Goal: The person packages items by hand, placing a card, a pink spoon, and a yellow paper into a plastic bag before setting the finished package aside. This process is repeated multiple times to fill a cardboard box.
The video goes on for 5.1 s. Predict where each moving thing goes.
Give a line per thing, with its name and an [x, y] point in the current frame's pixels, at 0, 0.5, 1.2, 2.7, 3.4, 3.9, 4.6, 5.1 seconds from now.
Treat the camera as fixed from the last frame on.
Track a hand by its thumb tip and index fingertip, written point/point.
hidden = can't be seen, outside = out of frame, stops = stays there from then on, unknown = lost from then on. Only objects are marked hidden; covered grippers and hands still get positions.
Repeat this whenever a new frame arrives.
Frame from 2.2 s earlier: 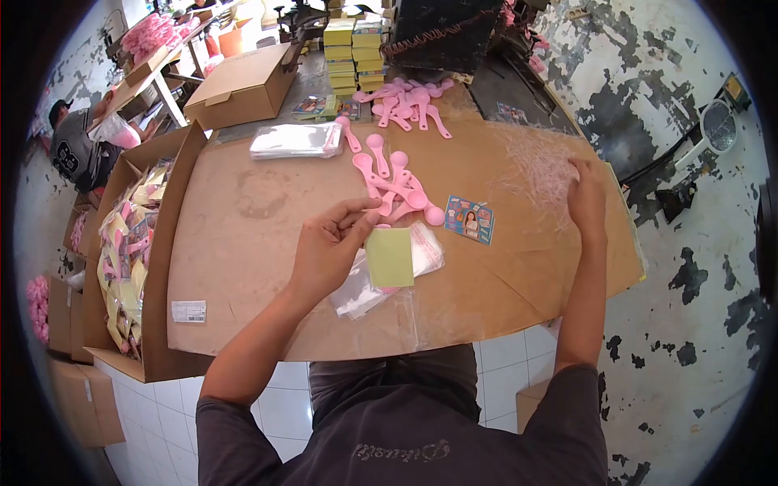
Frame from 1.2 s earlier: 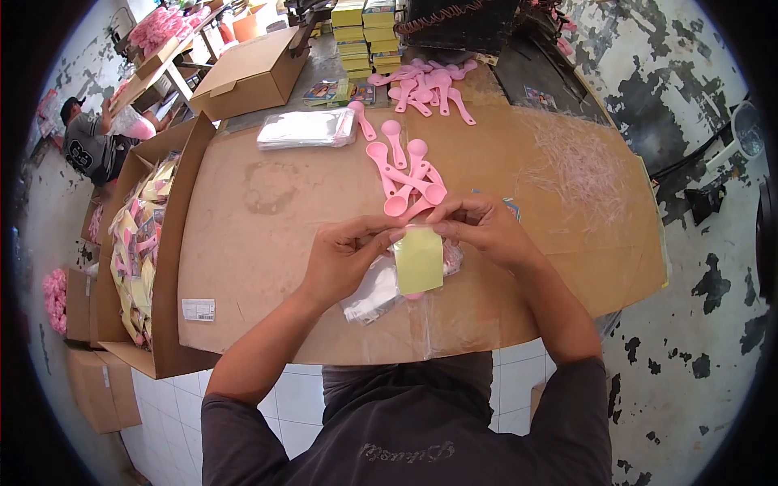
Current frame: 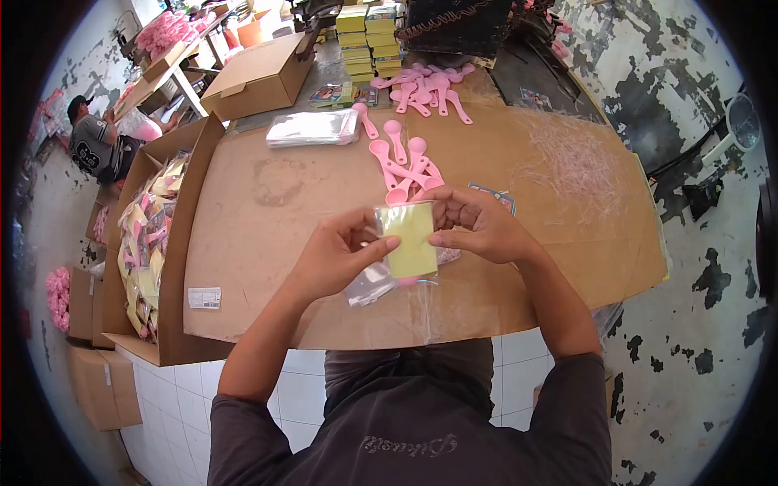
blue picture card with yellow back: [494, 199] [488, 208] [485, 202] [429, 207] [390, 241] [399, 252] [388, 271] [391, 271]
clear plastic bag: hidden [395, 257] [405, 258] [402, 254] [396, 246] [400, 259] [398, 267] [432, 205]
pink plastic spoon: [413, 175] [413, 175] [413, 175] [413, 175] [408, 168] [429, 188] [393, 264] [431, 201]
left hand: [390, 234]/[394, 222] [245, 208]/[256, 188] [403, 227]/[398, 216] [412, 224]/[413, 208] [399, 219]/[400, 200] [407, 225]/[411, 212] [408, 225]/[417, 212] [406, 231]/[406, 179]
right hand: [435, 239]/[417, 205] [495, 208]/[495, 189] [491, 188]/[493, 179] [452, 208]/[450, 190] [417, 177]/[408, 157] [432, 188]/[436, 144] [425, 214]/[409, 208] [460, 167]/[452, 160]

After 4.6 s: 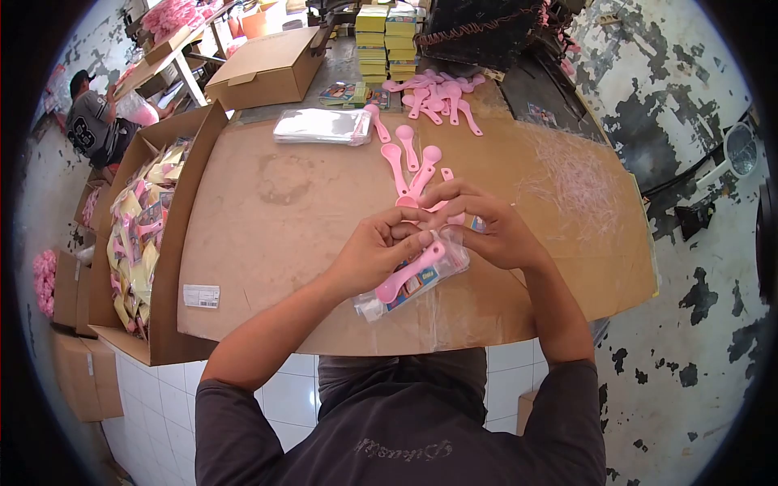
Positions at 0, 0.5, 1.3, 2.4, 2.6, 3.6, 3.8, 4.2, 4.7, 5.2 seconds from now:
blue picture card with yellow back: [412, 281] [417, 280] [427, 278] [426, 277] [420, 265] [422, 234] [423, 237] [430, 238] stops
clear plastic bag: [411, 275] [462, 220] [427, 275] [426, 274] [420, 264] [422, 237] [423, 239] [430, 240] stops
pink plastic spoon: [410, 272] [465, 216] hidden hidden hidden hidden hidden hidden hidden hidden
left hand: [427, 234]/[434, 221] [429, 241]/[432, 189] [440, 241]/[439, 215] [444, 243]/[449, 206] [441, 235]/[443, 202] [409, 209]/[415, 204] stops
right hand: [447, 225]/[432, 218] [496, 184]/[491, 177] [441, 218]/[443, 201] [458, 211]/[463, 197] [539, 189]/[541, 179] [444, 214]/[439, 200] [447, 211]/[440, 202] [456, 212]/[447, 204] [460, 216]/[452, 206] [460, 218]/[453, 211]

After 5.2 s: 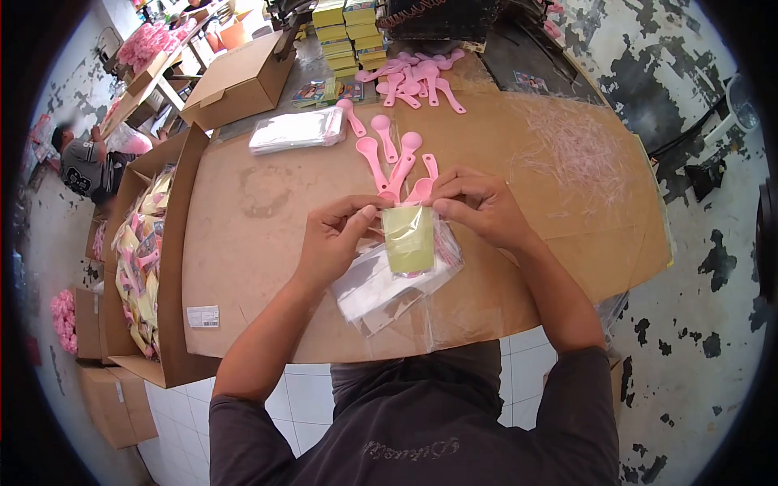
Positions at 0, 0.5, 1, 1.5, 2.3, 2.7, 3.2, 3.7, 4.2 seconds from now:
blue picture card with yellow back: [408, 239] [407, 236] [372, 208] [118, 215] hidden hidden hidden hidden hidden
clear plastic bag: [408, 241] [407, 237] [373, 213] [121, 215] hidden hidden hidden hidden hidden
pink plastic spoon: hidden hidden [390, 258] [136, 208] hidden hidden hidden hidden hidden
blue picture card with yellow back: [490, 220] [490, 220] [490, 220] [490, 220] [490, 220] [475, 219] [471, 216] [442, 227] [424, 217]
clear plastic bag: hidden hidden hidden hidden [404, 272] [404, 272] [403, 269] [400, 267] [369, 251]
left hand: [379, 210]/[387, 202] [382, 209]/[385, 196] [346, 208]/[345, 190] [110, 248]/[115, 229] [401, 253]/[397, 237] [397, 250]/[393, 241] [395, 247]/[390, 238] [400, 247]/[403, 230] [373, 214]/[381, 208]
right hand: [438, 210]/[429, 203] [429, 220]/[418, 182] [468, 178]/[455, 171] [434, 243]/[430, 234] [609, 147]/[611, 135] [493, 210]/[494, 194] [489, 206]/[489, 190] [481, 199]/[477, 187] [455, 207]/[442, 187]

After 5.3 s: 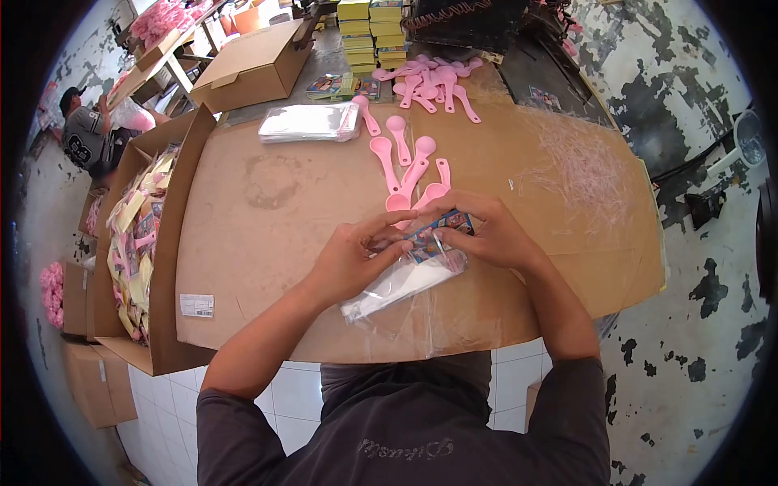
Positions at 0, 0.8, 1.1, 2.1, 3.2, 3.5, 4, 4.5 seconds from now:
blue picture card with yellow back: [438, 236] [411, 218] [392, 252] [402, 268] [404, 270] [404, 271] [395, 289] [394, 271]
clear plastic bag: [400, 267] [394, 255] [388, 258] [398, 272] [418, 237] [402, 271] [394, 287] [393, 268]
pink plastic spoon: [444, 176] [444, 176] [444, 176] [437, 205] [414, 241] [393, 300] hidden hidden
left hand: [405, 251]/[411, 215] [401, 233]/[398, 199] [398, 231]/[398, 205] [412, 243]/[417, 228] [404, 249]/[405, 191] [409, 239]/[419, 202] [405, 234]/[404, 203] [391, 217]/[400, 201]
right hand: [443, 234]/[427, 209] [430, 220]/[428, 197] [437, 204]/[428, 197] [446, 195]/[454, 153] [476, 193]/[469, 180] [433, 219]/[425, 209] [415, 229]/[417, 210] [530, 178]/[533, 176]

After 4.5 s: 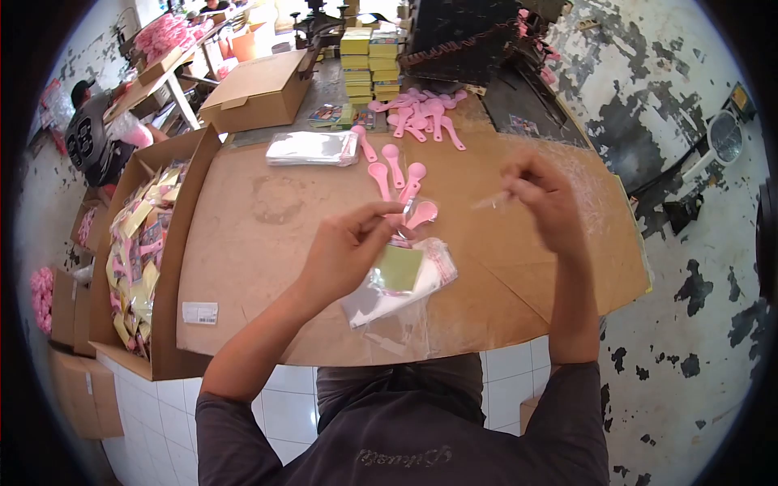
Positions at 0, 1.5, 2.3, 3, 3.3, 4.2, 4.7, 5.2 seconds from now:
blue picture card with yellow back: [397, 269] [413, 256] [418, 254] [138, 220] [140, 215] hidden hidden hidden
clear plastic bag: [396, 266] [413, 257] [418, 255] [138, 217] [140, 215] hidden hidden hidden
pink plastic spoon: hidden [411, 289] [416, 287] [137, 198] hidden hidden hidden hidden
stack of blue picture cards: [327, 115] [327, 115] [327, 115] [327, 115] [327, 115] [338, 112] [316, 107] [363, 128]
left hand: [394, 226]/[400, 213] [385, 237]/[395, 231] [389, 235]/[396, 222] [165, 253]/[178, 234] [296, 170]/[298, 149] [321, 129]/[332, 107] [305, 123]/[312, 105] [341, 148]/[348, 118]
right hand: [506, 189]/[509, 187] [429, 231]/[421, 228] [430, 232]/[419, 210] [418, 261]/[407, 243] [416, 239]/[412, 225] [417, 238]/[417, 223] [417, 239]/[418, 226] [435, 221]/[432, 212]

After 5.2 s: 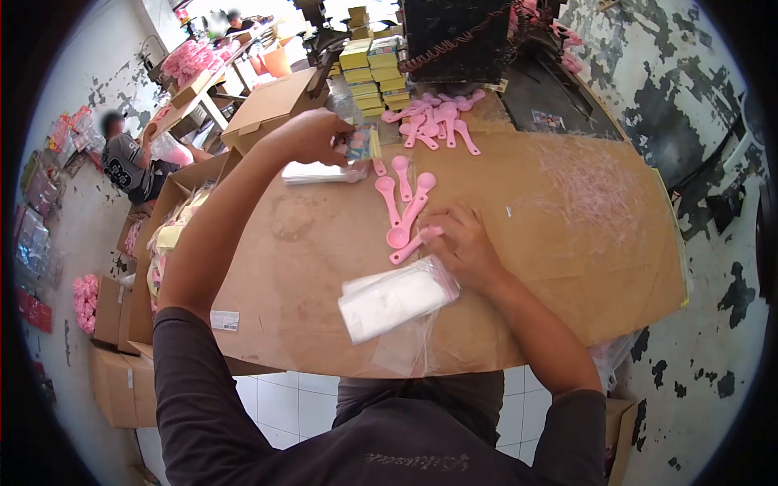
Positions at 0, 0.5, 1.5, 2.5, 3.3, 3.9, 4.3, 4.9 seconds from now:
stack of blue picture cards: [360, 145] [475, 229] [481, 254] [481, 254] [481, 254] [481, 254] [481, 254] hidden
blue picture card with yellow back: hidden hidden [480, 248] [480, 248] [478, 247] [472, 228] [433, 221] [415, 251]
clear plastic bag: [396, 299] [396, 299] [396, 299] [396, 299] [405, 299] [388, 291] [377, 291] [386, 289]
left hand: [339, 168]/[347, 136] [452, 251]/[471, 214] [423, 197]/[419, 171] [375, 110]/[380, 111] [415, 288]/[402, 267] [393, 264]/[390, 250] [388, 258]/[386, 228] [392, 263]/[389, 229]
right hand: [429, 237]/[428, 228] [516, 170]/[498, 171] [491, 188]/[492, 182] [343, 364]/[335, 348] [491, 247]/[493, 230] [477, 226]/[476, 213] [434, 215]/[426, 197] [419, 244]/[417, 223]

